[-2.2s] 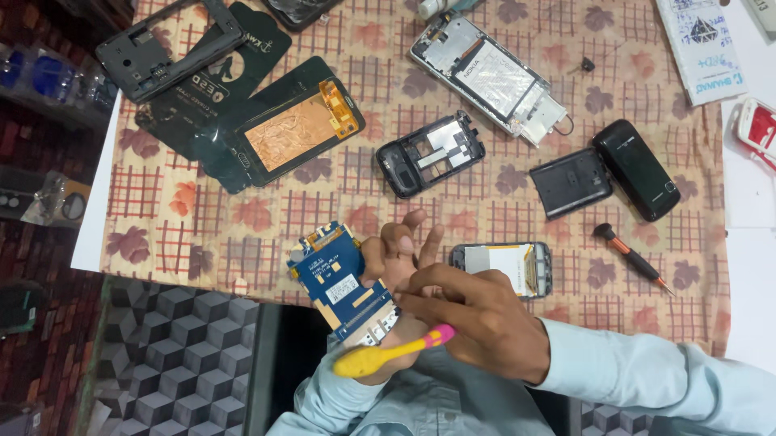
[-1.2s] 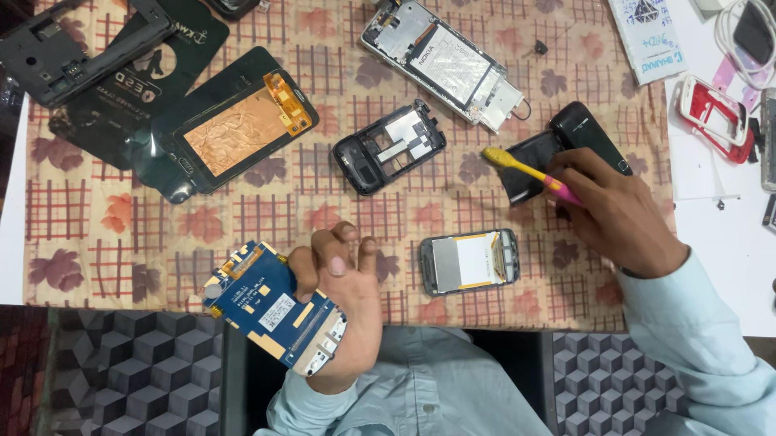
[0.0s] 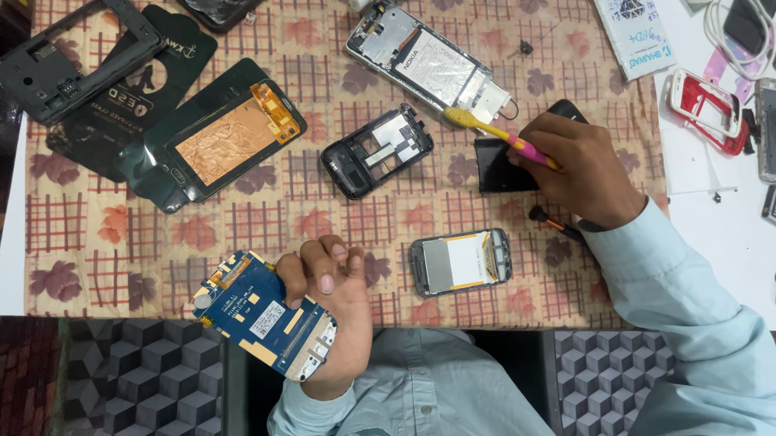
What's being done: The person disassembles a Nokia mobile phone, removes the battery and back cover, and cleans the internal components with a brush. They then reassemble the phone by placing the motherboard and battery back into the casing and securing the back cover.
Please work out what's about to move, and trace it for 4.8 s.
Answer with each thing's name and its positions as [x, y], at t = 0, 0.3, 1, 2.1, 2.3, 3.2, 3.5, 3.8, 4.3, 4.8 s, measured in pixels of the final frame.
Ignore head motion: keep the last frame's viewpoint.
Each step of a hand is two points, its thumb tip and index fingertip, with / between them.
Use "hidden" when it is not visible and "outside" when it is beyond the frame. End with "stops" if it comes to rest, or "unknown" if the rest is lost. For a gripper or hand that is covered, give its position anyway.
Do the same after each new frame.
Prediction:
blue phone circuit board: [264, 315] [267, 315] [270, 315] [278, 309] [277, 311] [307, 308] [327, 314] [311, 310] [254, 406] outside
yellow and pink toothbrush: [514, 142] [517, 138] [555, 236] [704, 136] [736, 129] [407, 319] [386, 354] [417, 324] [386, 372] [371, 385]
orange and black screwdriver: [560, 225] [560, 225] [569, 237] [708, 148] [707, 152] [690, 183] stops
left hand: [285, 310]/[298, 305] [294, 314]/[301, 304] [291, 303]/[302, 303] [302, 315]/[311, 303] [300, 315]/[308, 300] [286, 290]/[322, 211] [293, 319]/[349, 210] [239, 313]/[322, 214] outside/[187, 378] outside
right hand: [518, 160]/[517, 146] [523, 152]/[522, 138] [561, 253]/[561, 233] [674, 165]/[691, 156] [689, 165]/[712, 150] [443, 346]/[415, 302] [424, 363]/[389, 334] [441, 346]/[420, 311] [399, 385]/[390, 355] [384, 400]/[372, 370]

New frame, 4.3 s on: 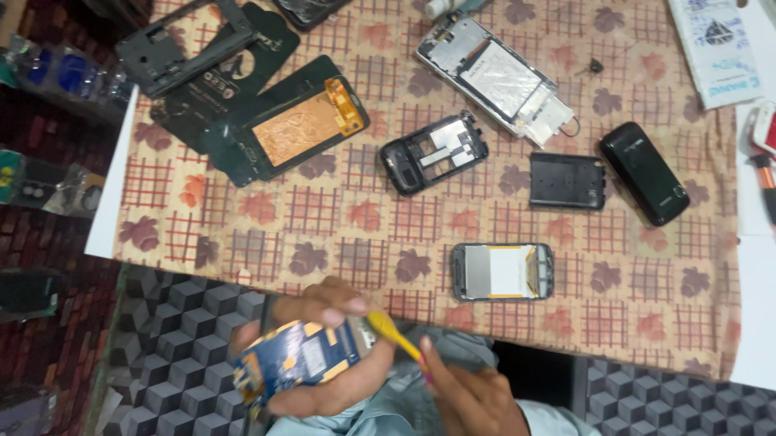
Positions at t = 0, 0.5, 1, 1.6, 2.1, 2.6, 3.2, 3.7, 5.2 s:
blue phone circuit board: [303, 357] [286, 380] [298, 386] [336, 299] [408, 283] [426, 297] [423, 300] [418, 296] hidden
yellow and pink toothbrush: [421, 360] [405, 367] [420, 364] [410, 354] [418, 324] [438, 305] [459, 321] [484, 317] [653, 266]
left hand: [261, 402]/[253, 321] outside/[228, 374] [313, 401]/[264, 387] [308, 315]/[343, 249] [340, 238]/[428, 226] [369, 244]/[459, 239] [362, 253]/[457, 252] [406, 262]/[446, 232] [520, 416]/[525, 422]
right hand: [431, 376]/[427, 342] [415, 385]/[409, 352] [430, 387]/[422, 352] [418, 374]/[415, 336] [433, 346]/[428, 314] [461, 324]/[451, 296] [479, 335]/[468, 311] [495, 334]/[495, 306] [559, 385]/[575, 339]

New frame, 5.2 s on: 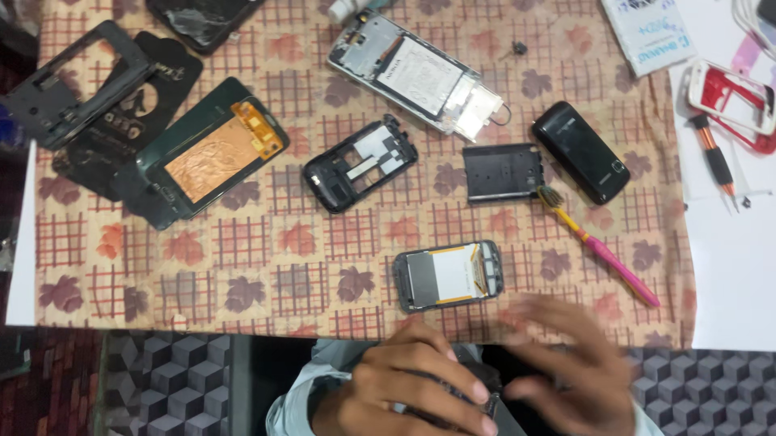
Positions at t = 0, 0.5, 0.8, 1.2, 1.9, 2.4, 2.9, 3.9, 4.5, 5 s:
blue phone circuit board: hidden [448, 394] [463, 303] [461, 280] [450, 281] [448, 280] [449, 275] hidden [444, 266] [443, 265]
phone front housing with screen: [447, 275] [447, 275] [447, 275] [447, 275] [447, 275] [455, 282] [455, 279] [454, 227] [446, 270] [444, 271]
left hand: outside [434, 416]/[444, 414] [434, 361]/[434, 286] [414, 333]/[401, 252] [411, 320]/[401, 248] [413, 325]/[403, 255] [406, 318]/[417, 264] [385, 246]/[393, 216] [365, 295]/[400, 261] [398, 308]/[399, 269]
right hand: [507, 383]/[513, 335] [504, 410]/[464, 342] [502, 340]/[507, 278] [500, 318]/[503, 256] [490, 320]/[487, 253] [486, 317]/[478, 248] [481, 314]/[472, 249] [505, 231]/[491, 203] [494, 304]/[485, 274] [485, 301]/[483, 270]

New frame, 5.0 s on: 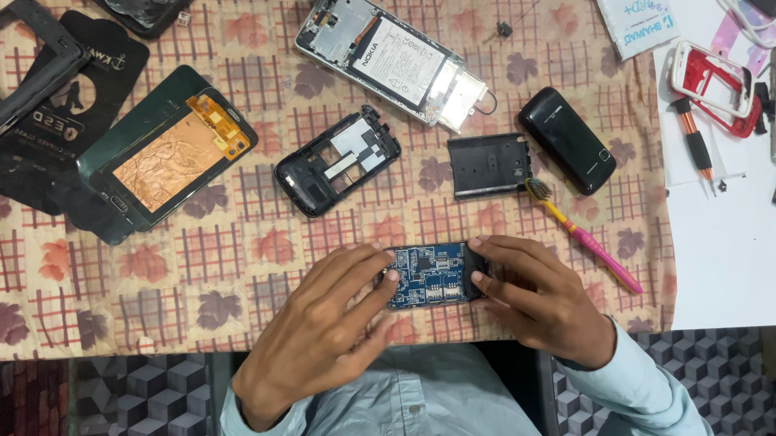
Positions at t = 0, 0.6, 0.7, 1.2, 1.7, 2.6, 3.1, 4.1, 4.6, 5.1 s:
yellow and pink toothbrush: [581, 235] [581, 235] [581, 235] [581, 235] [576, 228] [580, 258] hidden hidden hidden hidden
black phone inner frame with label: [337, 161] [337, 161] [337, 161] [337, 161] [337, 161] [337, 161] [337, 161] [294, 168] [335, 270] [350, 295]
left hand: [386, 323]/[388, 282] [397, 324]/[395, 271] [396, 323]/[393, 274] [403, 320]/[400, 263] [404, 318]/[408, 256] [404, 325]/[409, 265] [401, 328]/[407, 265] [373, 300]/[362, 274] [394, 292]/[288, 214] [328, 328]/[374, 270]
right hand: [476, 310]/[475, 280] [471, 306]/[472, 268] [473, 306]/[472, 270] [472, 308]/[470, 270] [571, 238]/[575, 211] [564, 260]/[575, 227] [447, 254]/[430, 220] [301, 196]/[276, 184] [306, 206]/[297, 198] [405, 282]/[376, 247]

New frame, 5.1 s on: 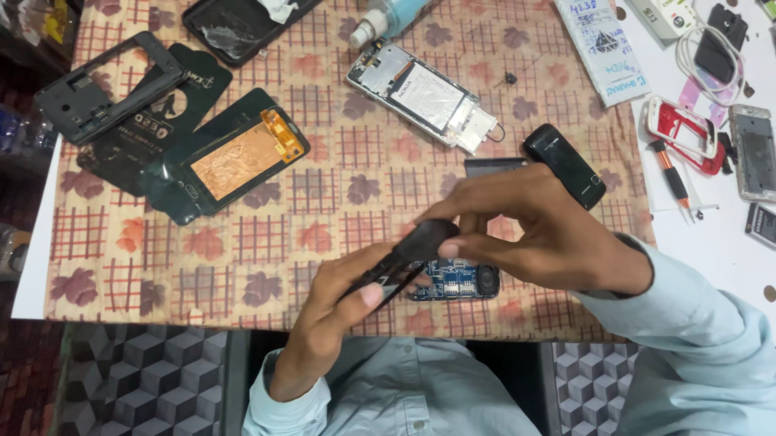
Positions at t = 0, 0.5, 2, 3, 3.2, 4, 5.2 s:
yellow and pink toothbrush: hidden hidden [594, 252] [422, 362] [383, 352] [361, 351] [390, 340]
black phone inner frame with label: [400, 264] [476, 263] [435, 332] [346, 306] [321, 321] [302, 328] [282, 327]
left hand: [380, 291]/[417, 249] [413, 286]/[421, 248] [427, 293]/[479, 268] [310, 286]/[331, 235] [285, 308]/[303, 263] [244, 313]/[282, 286] [199, 318]/[261, 281]
right hand: [447, 255]/[424, 225] [535, 266]/[526, 226] [486, 311]/[487, 270] [447, 372]/[435, 362] [414, 359]/[389, 344] [392, 361]/[374, 351] [409, 348]/[395, 337]

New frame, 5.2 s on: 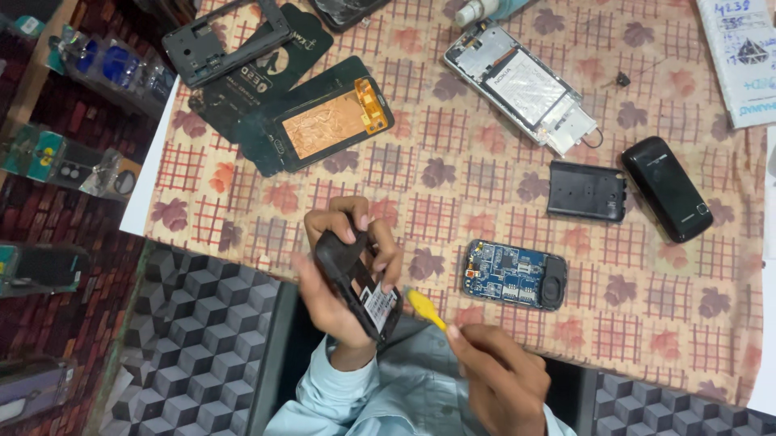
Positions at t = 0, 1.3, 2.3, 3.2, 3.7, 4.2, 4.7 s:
yellow and pink toothbrush: [449, 329] [433, 311] [467, 304] [424, 364] [429, 351] [414, 361] [450, 311]
black phone inner frame with label: [358, 286] [378, 299] [394, 311] [378, 316] [389, 331] [359, 317] [391, 334]
left hand: [292, 259]/[345, 241] [353, 296]/[370, 264] [373, 293]/[429, 230] [403, 360]/[355, 294] [405, 382]/[382, 315] [362, 372]/[341, 283] [353, 356]/[401, 275]
right hand: [463, 344]/[453, 328] [451, 332]/[438, 315] [482, 315]/[470, 297] [432, 365]/[424, 351] [442, 358]/[430, 348] [427, 367]/[418, 361] [465, 323]/[456, 310]

